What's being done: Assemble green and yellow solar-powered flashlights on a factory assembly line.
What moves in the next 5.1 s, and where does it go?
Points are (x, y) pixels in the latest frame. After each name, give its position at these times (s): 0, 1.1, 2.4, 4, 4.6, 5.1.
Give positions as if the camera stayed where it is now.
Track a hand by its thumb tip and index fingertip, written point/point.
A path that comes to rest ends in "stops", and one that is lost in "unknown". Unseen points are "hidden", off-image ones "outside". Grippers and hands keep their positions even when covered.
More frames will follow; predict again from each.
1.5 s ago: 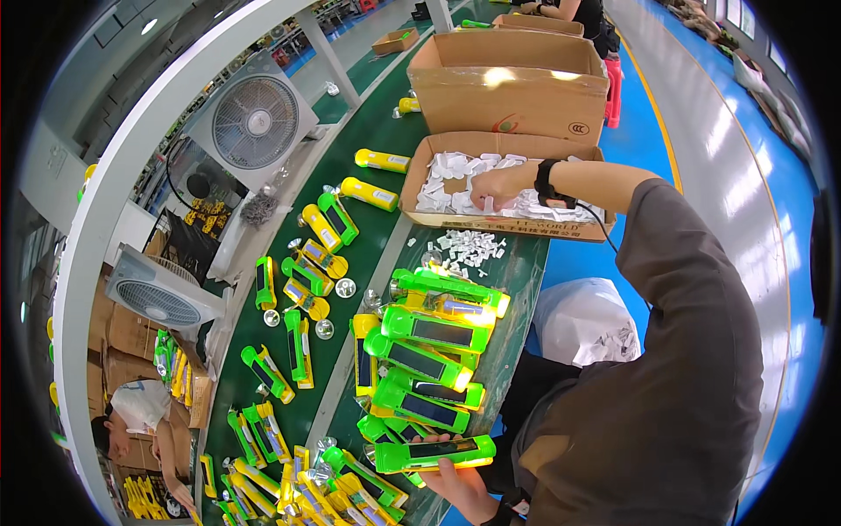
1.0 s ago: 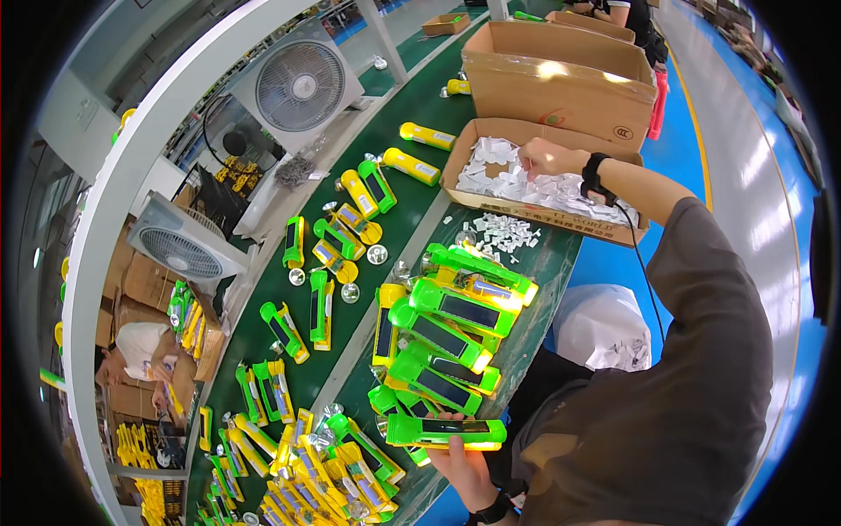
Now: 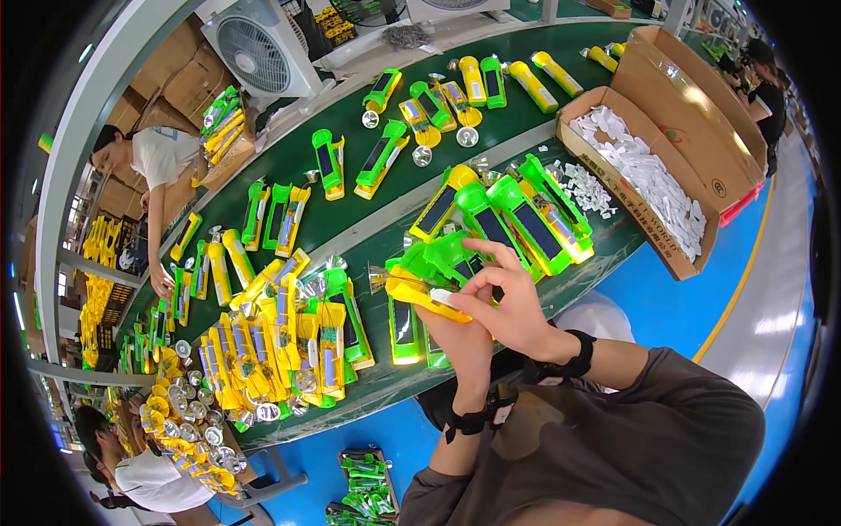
green and yellow solar flashlight: (440, 279) (454, 281) (456, 304) (473, 317) (465, 307) (470, 303)
white plastic strip: (443, 297) (436, 298) hidden (483, 303) hidden hidden
small white plastic switch: hidden hidden hidden (550, 237) (484, 312) (483, 306)
left hand: (485, 284)/(429, 269) (421, 292)/(447, 256) (483, 318)/(474, 296) (506, 327)/(464, 290) (508, 325)/(444, 299) (512, 321)/(453, 295)
right hand: (459, 301)/(469, 297) (496, 306)/(489, 267) (510, 306)/(500, 270) (553, 239)/(550, 235) (488, 317)/(492, 309) (483, 310)/(476, 271)

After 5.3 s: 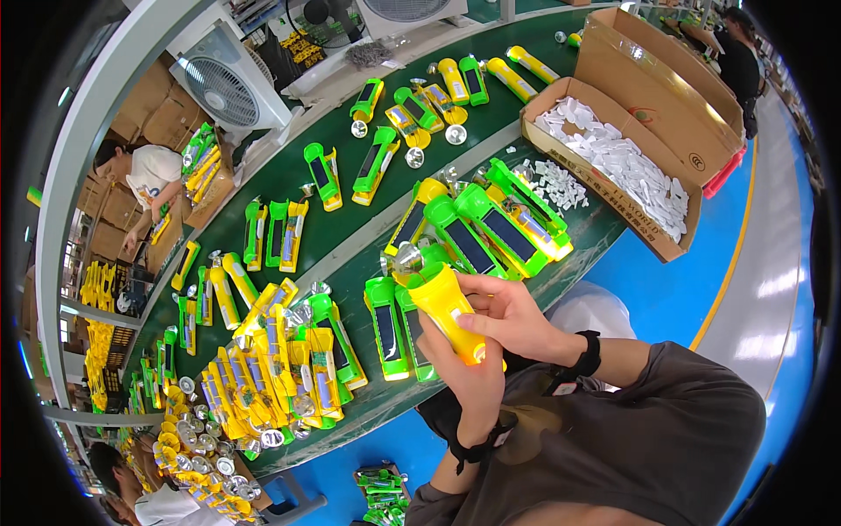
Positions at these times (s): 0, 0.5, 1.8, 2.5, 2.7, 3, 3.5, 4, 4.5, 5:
green and yellow solar flashlight: (449, 312) (429, 316) (526, 235) stops
green and yellow solar flashlight: (473, 80) (473, 80) (468, 95) (439, 21) (420, 8) (440, 57) (443, 304) (433, 291) (434, 313) (440, 316)
left hand: (484, 330)/(423, 305) (441, 320)/(410, 300) (388, 346)/(374, 336) (411, 340)/(388, 325) (545, 304)/(544, 266) (494, 286)/(469, 251) (405, 316)/(428, 272) (419, 316)/(416, 282) (415, 322)/(423, 286) (425, 329)/(419, 290)
right hand: (461, 322)/(443, 280) (473, 344)/(446, 306) (479, 83)/(485, 78) (435, 6)/(440, 13) outside/(424, 2) (450, 38)/(447, 56) (475, 356)/(461, 291) (483, 305)/(467, 277) (476, 343)/(462, 317) (462, 307)/(440, 292)

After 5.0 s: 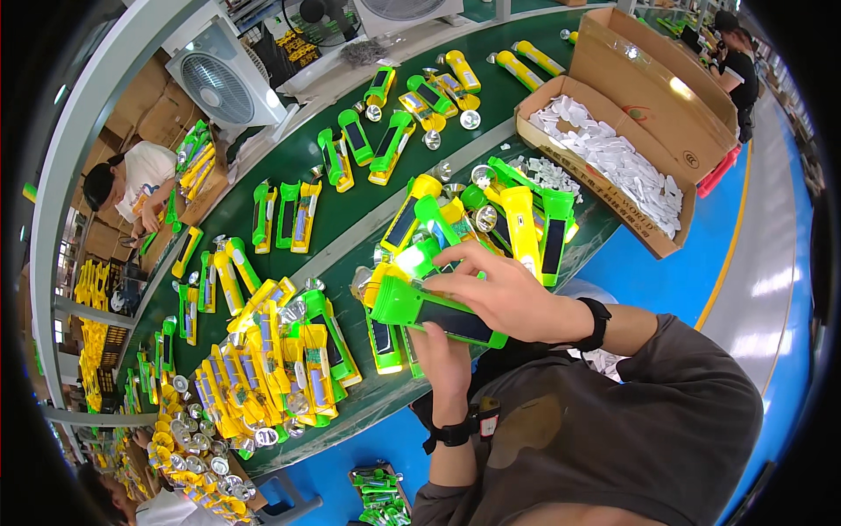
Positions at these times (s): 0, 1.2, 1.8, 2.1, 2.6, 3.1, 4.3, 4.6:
green and yellow solar flashlight: (436, 310) (433, 308) (421, 286) (424, 287) (435, 330) (434, 325) (418, 300) (420, 297)
white plastic strip: hidden hidden hidden hidden hidden (597, 128) (409, 313) (408, 303)
left hand: (423, 323)/(416, 285) (396, 330)/(415, 286) (419, 312)/(413, 280) (424, 310)/(413, 278) (433, 340)/(421, 312) (439, 329)/(411, 307) (453, 299)/(404, 285) (430, 299)/(417, 278)
right hand: (459, 301)/(437, 286) (469, 337)/(440, 291) (471, 309)/(448, 271) (475, 315)/(451, 277) (599, 154)/(597, 144) (601, 155)/(590, 132) (462, 307)/(451, 277) (474, 312)/(456, 278)

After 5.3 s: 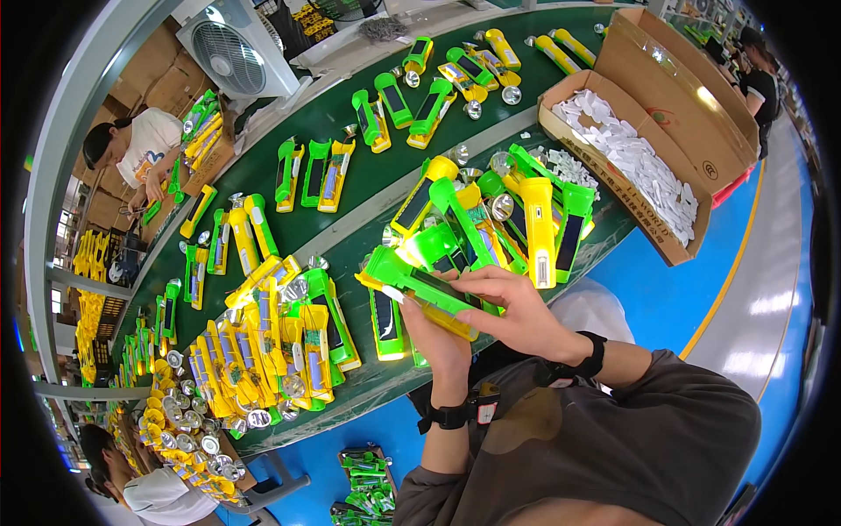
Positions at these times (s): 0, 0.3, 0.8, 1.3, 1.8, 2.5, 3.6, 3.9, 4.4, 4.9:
green and yellow solar flashlight: (427, 291) (425, 296) (416, 296) (423, 299) (418, 306) (428, 320) (477, 350) (484, 344) (495, 333) (466, 323)
white plastic strip: (393, 293) (393, 304) (386, 305) (407, 314) (404, 323) (422, 339) hidden hidden hidden hidden
left hand: (404, 299)/(432, 276) (407, 298)/(427, 283) (384, 308)/(417, 282) (394, 317)/(414, 285) (409, 321)/(404, 290) (449, 328)/(425, 300) (488, 361)/(475, 333) (492, 365)/(476, 334) (502, 353)/(497, 320) (430, 329)/(459, 303)
right hand: (466, 318)/(455, 286) (466, 331)/(455, 299) (453, 329)/(448, 295) (458, 332)/(451, 302) (460, 338)/(451, 309) (484, 342)/(473, 312) (478, 329)/(467, 311) (498, 329)/(473, 298) (511, 329)/(499, 290) (496, 363)/(484, 327)

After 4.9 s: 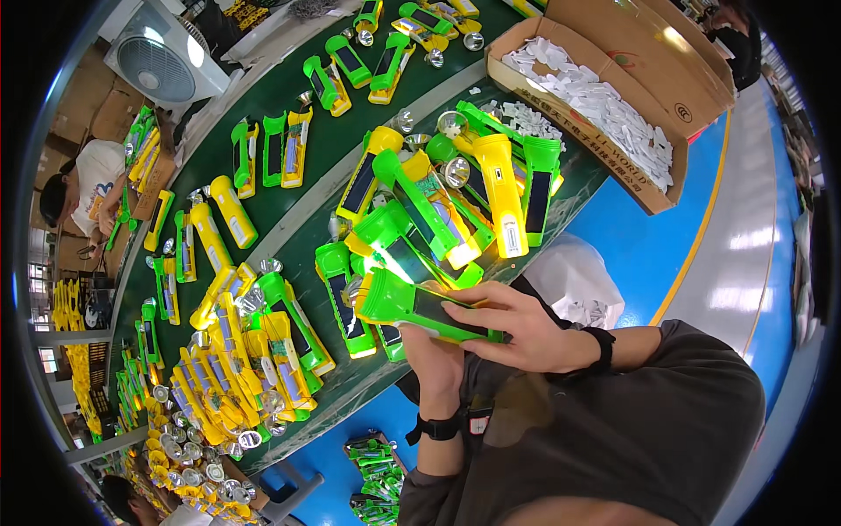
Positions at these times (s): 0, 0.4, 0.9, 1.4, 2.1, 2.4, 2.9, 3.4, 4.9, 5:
green and yellow solar flashlight: (431, 309) (442, 318) (477, 333) (441, 361) (441, 318) (433, 304) (432, 293) (419, 295) (167, 289) (156, 299)
white plastic strip: hidden (432, 338) (486, 359) hidden hidden hidden hidden hidden hidden hidden
small white plastic switch: hidden hidden hidden hidden hidden (532, 176) (527, 177) (433, 297) hidden hidden
left hand: (393, 323)/(421, 287) (457, 325)/(450, 294) (516, 353)/(511, 319) (448, 365)/(447, 338) (460, 331)/(424, 295) (457, 315)/(419, 285) (458, 302)/(414, 274) (462, 306)/(396, 286) (168, 299)/(166, 284) (160, 301)/(157, 291)
right hand: (472, 348)/(452, 312) (483, 314)/(460, 273) (483, 314)/(454, 307) (593, 167)/(592, 156) (561, 152)/(562, 145) (537, 182)/(541, 168) (528, 175)/(529, 169) (440, 297)/(444, 294) (531, 31)/(515, 33) (521, 18)/(507, 22)

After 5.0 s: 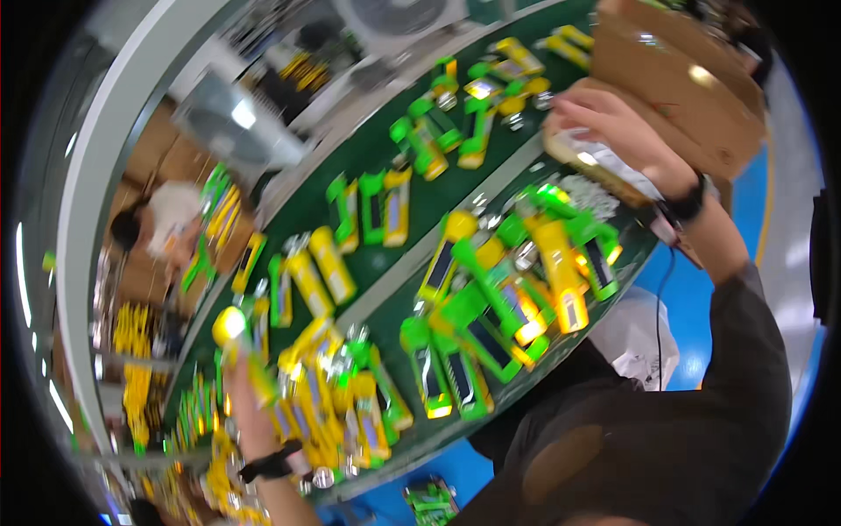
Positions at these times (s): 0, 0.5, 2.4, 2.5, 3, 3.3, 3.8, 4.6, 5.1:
green and yellow solar flashlight: (491, 85) (491, 85) (493, 81) (493, 76) (496, 57) (483, 15) (461, 364) (451, 350) (454, 352)
left hand: (250, 358)/(245, 348) (216, 317)/(203, 315) (311, 414)/(296, 395) (314, 413)/(298, 394) (313, 414)/(300, 396) (306, 427)/(279, 407) (440, 384)/(464, 333) (442, 369)/(446, 327) (446, 369)/(440, 327)
right hand: (571, 106)/(559, 106) (516, 68)/(523, 64) (479, 88)/(493, 84) (489, 85)/(493, 81) (491, 66)/(495, 68) (499, 41)/(482, 27) (492, 393)/(477, 347) (518, 352)/(495, 324) (516, 363)/(497, 336)

